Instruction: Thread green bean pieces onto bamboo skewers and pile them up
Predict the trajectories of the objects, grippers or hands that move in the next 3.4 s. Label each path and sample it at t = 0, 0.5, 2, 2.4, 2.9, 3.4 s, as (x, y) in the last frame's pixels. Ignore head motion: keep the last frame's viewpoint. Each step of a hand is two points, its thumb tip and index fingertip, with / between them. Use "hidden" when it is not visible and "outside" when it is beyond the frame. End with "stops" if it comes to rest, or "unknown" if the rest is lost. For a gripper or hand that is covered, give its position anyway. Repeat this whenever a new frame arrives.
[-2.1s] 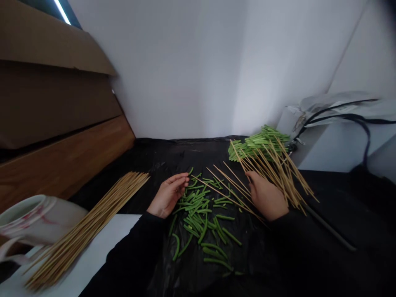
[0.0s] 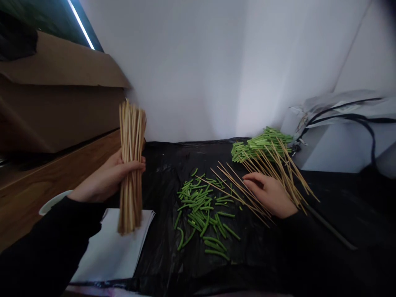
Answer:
bundle of bare bamboo skewers: (131, 167) (215, 181) (249, 186) stops
single bamboo skewer: (229, 196) (229, 196) (229, 196) (229, 196) (226, 194) (235, 179)
left hand: (145, 164)/(144, 155) (222, 167)/(218, 164) (194, 174)/(194, 170) (187, 175)/(186, 169) (188, 176)/(187, 172) (189, 177)/(188, 173)
right hand: (246, 181)/(243, 180) (219, 223)/(221, 182) (265, 204)/(254, 201) (270, 219)/(269, 222) (249, 209)/(251, 211) (261, 193)/(263, 197)

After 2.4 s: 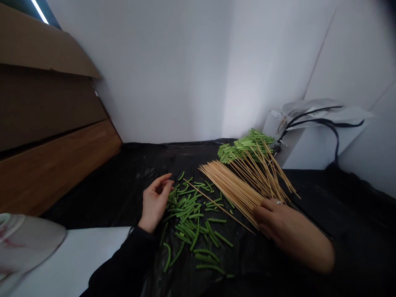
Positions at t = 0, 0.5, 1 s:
single bamboo skewer: (218, 205) (218, 200) (226, 183)
right hand: (261, 221)/(260, 225) (240, 212)/(241, 214) (250, 195)/(253, 199)

